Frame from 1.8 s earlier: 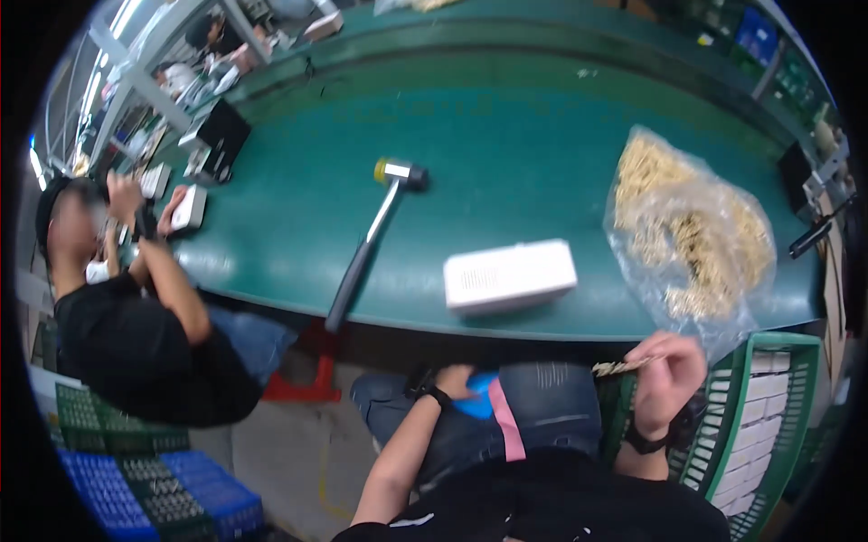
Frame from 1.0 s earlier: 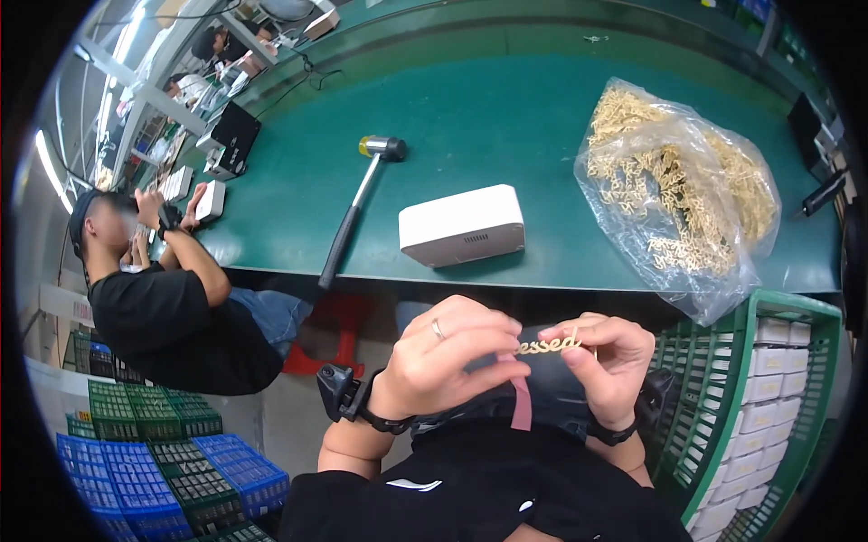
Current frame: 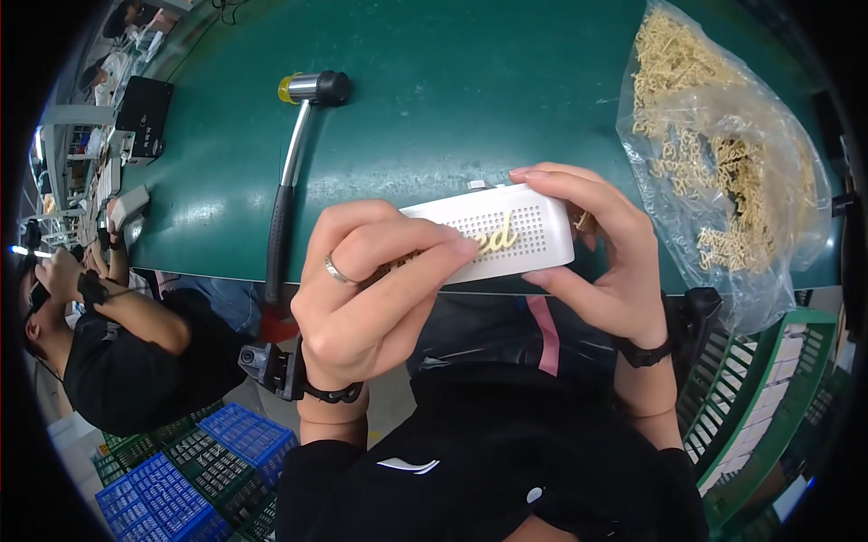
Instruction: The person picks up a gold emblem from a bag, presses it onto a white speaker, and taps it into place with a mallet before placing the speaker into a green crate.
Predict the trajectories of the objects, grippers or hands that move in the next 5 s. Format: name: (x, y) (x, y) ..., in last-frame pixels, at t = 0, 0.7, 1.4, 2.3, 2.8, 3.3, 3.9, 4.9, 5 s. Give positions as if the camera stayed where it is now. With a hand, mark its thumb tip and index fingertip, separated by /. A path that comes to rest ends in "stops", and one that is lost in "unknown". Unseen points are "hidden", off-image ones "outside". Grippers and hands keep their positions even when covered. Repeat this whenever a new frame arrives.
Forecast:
white speaker: (481, 236) (481, 240) (478, 232) (466, 248) (461, 243) (482, 161) (480, 166) (496, 174) (478, 155)
black and yellow mallet: (286, 183) (286, 183) (286, 183) (286, 183) (286, 183) (290, 182) (161, 238) (370, 237) (186, 233)
gold Blessed emblem: (464, 245) (461, 246) (456, 237) (459, 252) (456, 242) (480, 147) (472, 157) (464, 148) (463, 146)
gold Blessed emblem: (582, 221) (577, 226) (571, 220) (631, 253) (652, 277) hidden hidden (579, 189) (577, 185)
left hand: (439, 273)/(463, 246) (433, 270)/(448, 241) (445, 313)/(444, 238) (494, 358)/(435, 301) (325, 235)/(276, 212) (278, 245)/(284, 243) (229, 371)/(262, 357) (302, 378)/(309, 362) (272, 392)/(291, 368)
right hand: (532, 271)/(529, 174) (525, 273)/(519, 185) (518, 271)/(515, 174) (584, 286)/(619, 197) (596, 316)/(632, 236) (515, 213)/(544, 130) (516, 213)/(548, 133) stops

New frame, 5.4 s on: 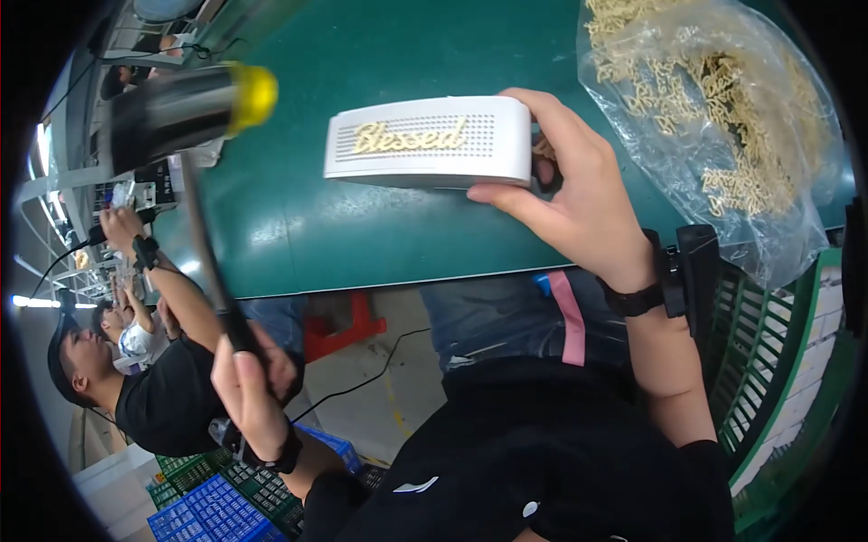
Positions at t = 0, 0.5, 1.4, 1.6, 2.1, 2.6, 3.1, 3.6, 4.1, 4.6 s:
white speaker: (429, 142) (430, 147) (488, 103) (477, 93) (465, 92) stops
white speaker: (200, 131) (200, 131) (215, 126) (255, 180) (393, 230) (410, 227) (512, 187) (512, 187) (512, 187) (524, 172)
black and yellow mallet: (203, 244) (292, 195) stops
gold Blessed emblem: (408, 135) (419, 131) (478, 85) (461, 75) (451, 72) stops
gold Blessed emblem: hidden hidden hidden hidden hidden hidden hidden (507, 394) (406, 284) (499, 175)
left hand: (243, 343)/(270, 339) (296, 239)/(281, 225) (211, 120)/(189, 128) (239, 184)/(215, 170) (406, 263)/(344, 154) (406, 259)/(332, 225) (510, 327)/(466, 304) (502, 442)/(488, 415) (433, 332)/(418, 285) (486, 194)/(498, 170)
right hand: (485, 188)/(498, 102) (498, 186)/(507, 96) (556, 130)/(585, 57) (551, 131)/(582, 56) (451, 338)/(456, 277) (520, 228)/(510, 201) (641, 276)/(636, 273) (501, 364)/(489, 339) (614, 285)/(617, 194) (569, 207)/(562, 155)

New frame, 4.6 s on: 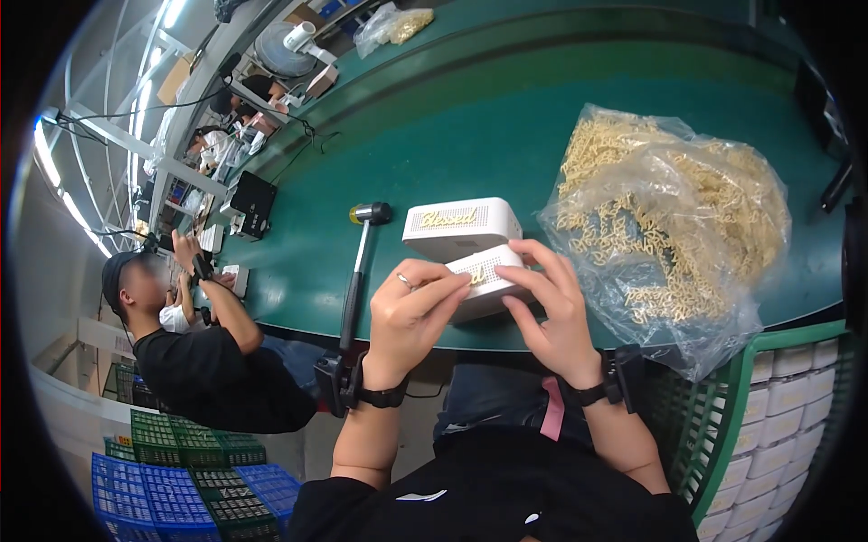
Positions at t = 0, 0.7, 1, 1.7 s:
black and yellow mallet: (357, 272) (357, 272) (357, 272) (339, 285)
gold Blessed emblem: (464, 278) (477, 278) (476, 297) (484, 285)
left hand: (457, 288)/(462, 275) (470, 303)/(480, 275) (433, 353)/(425, 296) (328, 317)/(335, 340)
right hand: (511, 304)/(500, 270) (519, 302)/(489, 279) (513, 322)/(494, 294) (506, 310)/(532, 248)

